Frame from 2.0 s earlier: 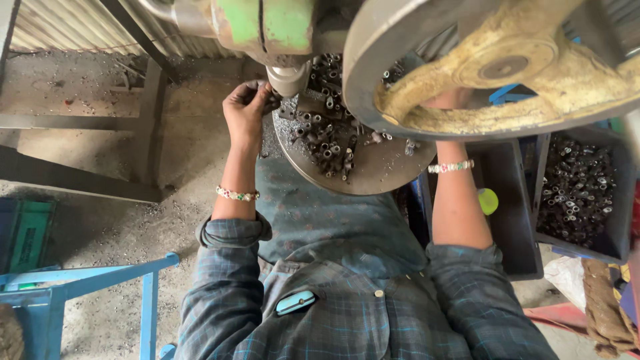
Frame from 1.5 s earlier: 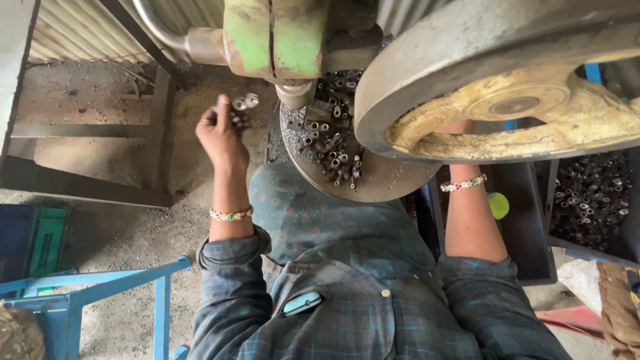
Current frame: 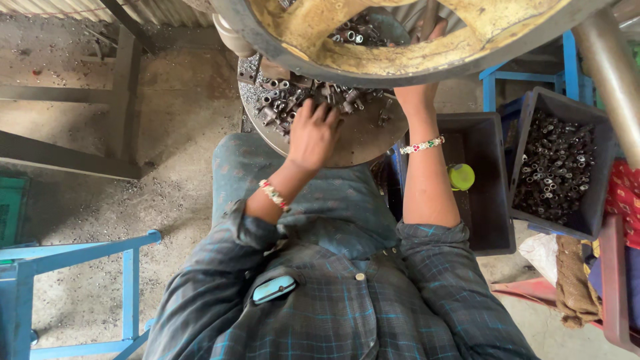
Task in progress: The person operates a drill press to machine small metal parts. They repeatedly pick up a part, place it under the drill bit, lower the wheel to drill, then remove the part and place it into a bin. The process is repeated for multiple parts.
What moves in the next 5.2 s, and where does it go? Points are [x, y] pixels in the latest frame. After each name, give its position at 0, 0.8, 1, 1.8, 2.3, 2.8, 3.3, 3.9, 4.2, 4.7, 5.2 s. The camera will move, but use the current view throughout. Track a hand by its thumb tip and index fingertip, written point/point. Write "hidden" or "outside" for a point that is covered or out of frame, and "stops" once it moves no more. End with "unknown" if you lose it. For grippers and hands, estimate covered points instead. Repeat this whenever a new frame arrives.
small metal tubular part: hidden [223, 63] [238, 62] [242, 58] [238, 52] [232, 49] [239, 59] [246, 60] [226, 63] [183, 68] hidden
steel drill press feed lever: [430, 18] [428, 37] [423, 45] hidden hidden [439, 29] [444, 38] [447, 38] [448, 38] [451, 38] [442, 15]
left hand: [337, 122]/[333, 111] [207, 69]/[204, 61] [223, 64]/[221, 57] [235, 54]/[236, 52] [229, 52]/[229, 43] [225, 46]/[223, 42] [218, 46]/[220, 61] [238, 46]/[240, 60] [241, 46]/[244, 58] [174, 70]/[181, 85] [288, 114]/[283, 104]
right hand: [387, 40]/[446, 5] [391, 44]/[455, 8] [391, 49]/[431, 15] [390, 37]/[437, 1] [387, 38]/[427, 4] [394, 83]/[413, 71] [399, 84]/[418, 67] [390, 44]/[424, 20] outside [400, 86]/[421, 74] [395, 77]/[424, 63]

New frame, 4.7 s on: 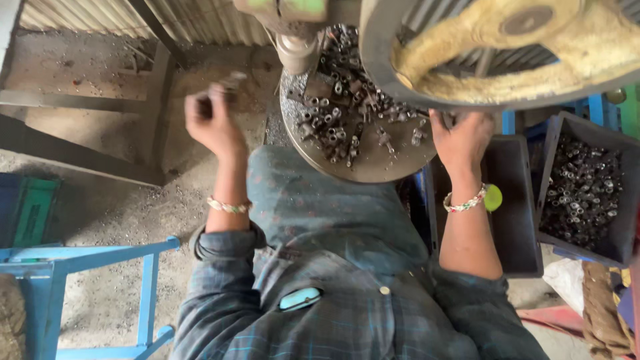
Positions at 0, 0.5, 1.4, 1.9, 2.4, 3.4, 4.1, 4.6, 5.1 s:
small metal tubular part: hidden hidden [268, 85] [282, 75] [278, 76] [278, 73] [259, 86] [242, 98] hidden
steel drill press feed lever: [484, 63] [474, 42] [476, 59] [473, 80] [473, 74] [473, 64] [474, 60] [475, 57] [467, 37]
left hand: [222, 86]/[226, 100] [322, 129]/[318, 120] [269, 83]/[262, 76] [283, 74]/[281, 70] [278, 74]/[279, 70] [265, 63]/[261, 79] [280, 61]/[282, 67] [241, 94]/[239, 97] [354, 133]/[348, 124]
right hand: [431, 107]/[452, 97] [425, 98]/[455, 85] [430, 103]/[451, 86] [428, 95]/[476, 74] [434, 19]/outside [427, 110]/[446, 98] outside [425, 108]/[453, 99] [423, 99]/[471, 69]

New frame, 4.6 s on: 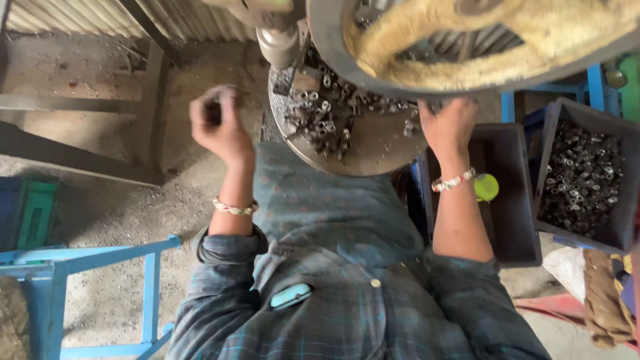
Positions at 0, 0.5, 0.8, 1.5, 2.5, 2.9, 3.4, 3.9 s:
small metal tubular part: hidden hidden hidden [251, 81] [277, 68] [254, 66] [270, 76] [275, 67]
steel drill press feed lever: [467, 45] [457, 24] [459, 16] [469, 41] hidden hidden [476, 38] hidden
left hand: [229, 90]/[227, 93] [346, 126]/[340, 117] [401, 131]/[404, 110] [250, 79]/[247, 76] [274, 64]/[275, 65] [247, 59]/[251, 62] [261, 54]/[261, 72] [273, 60]/[275, 72]
right hand: [418, 98]/[446, 88] [415, 89]/[463, 56] [415, 87]/[467, 57] [423, 90]/[456, 77] outside [423, 59]/[456, 39] [422, 97]/[458, 82] [427, 39]/[465, 15]

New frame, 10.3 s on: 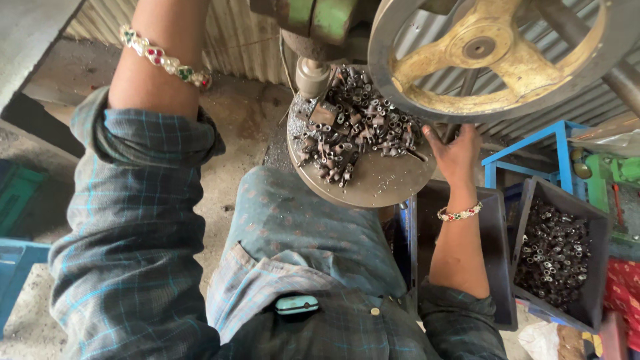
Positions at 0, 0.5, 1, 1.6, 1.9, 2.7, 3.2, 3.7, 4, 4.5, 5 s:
large handful of dark metal parts: [329, 153] [329, 153] [320, 147] [314, 150] [311, 157] [309, 151] [308, 145] [308, 150] [298, 149] [305, 141] [305, 148]
right hand: [425, 130]/[450, 114] [359, 184]/[390, 162] [310, 180]/[323, 133] [303, 171]/[308, 134] [304, 174]/[310, 146] [288, 182]/[291, 151] [281, 175]/[281, 147] [290, 180]/[289, 153] [292, 177]/[287, 153] [293, 171]/[288, 146] [299, 166]/[296, 143]

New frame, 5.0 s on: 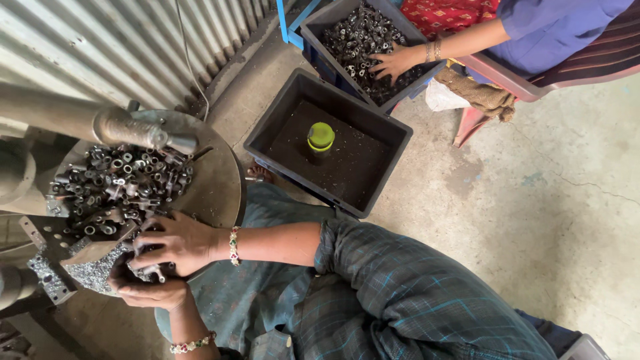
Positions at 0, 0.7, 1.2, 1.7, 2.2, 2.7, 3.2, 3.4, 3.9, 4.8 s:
large handful of dark metal parts: [143, 263] [139, 267] [287, 206] hidden hidden hidden hidden hidden hidden hidden
small handful of dark metal parts: hidden hidden [155, 234] [155, 234] [155, 234] [155, 234] [147, 236] [144, 236] [154, 243] [353, 86]
left hand: [142, 255]/[117, 288] [131, 262]/[115, 279] [202, 236]/[155, 231] [208, 233]/[166, 226] [183, 247]/[150, 229] [127, 315]/[120, 282] [165, 333]/[169, 306] [165, 332]/[171, 305] [168, 326]/[177, 298] [159, 317]/[162, 293]
right hand: [168, 267]/[135, 269] [149, 282]/[129, 291] [257, 223]/[262, 227] unknown

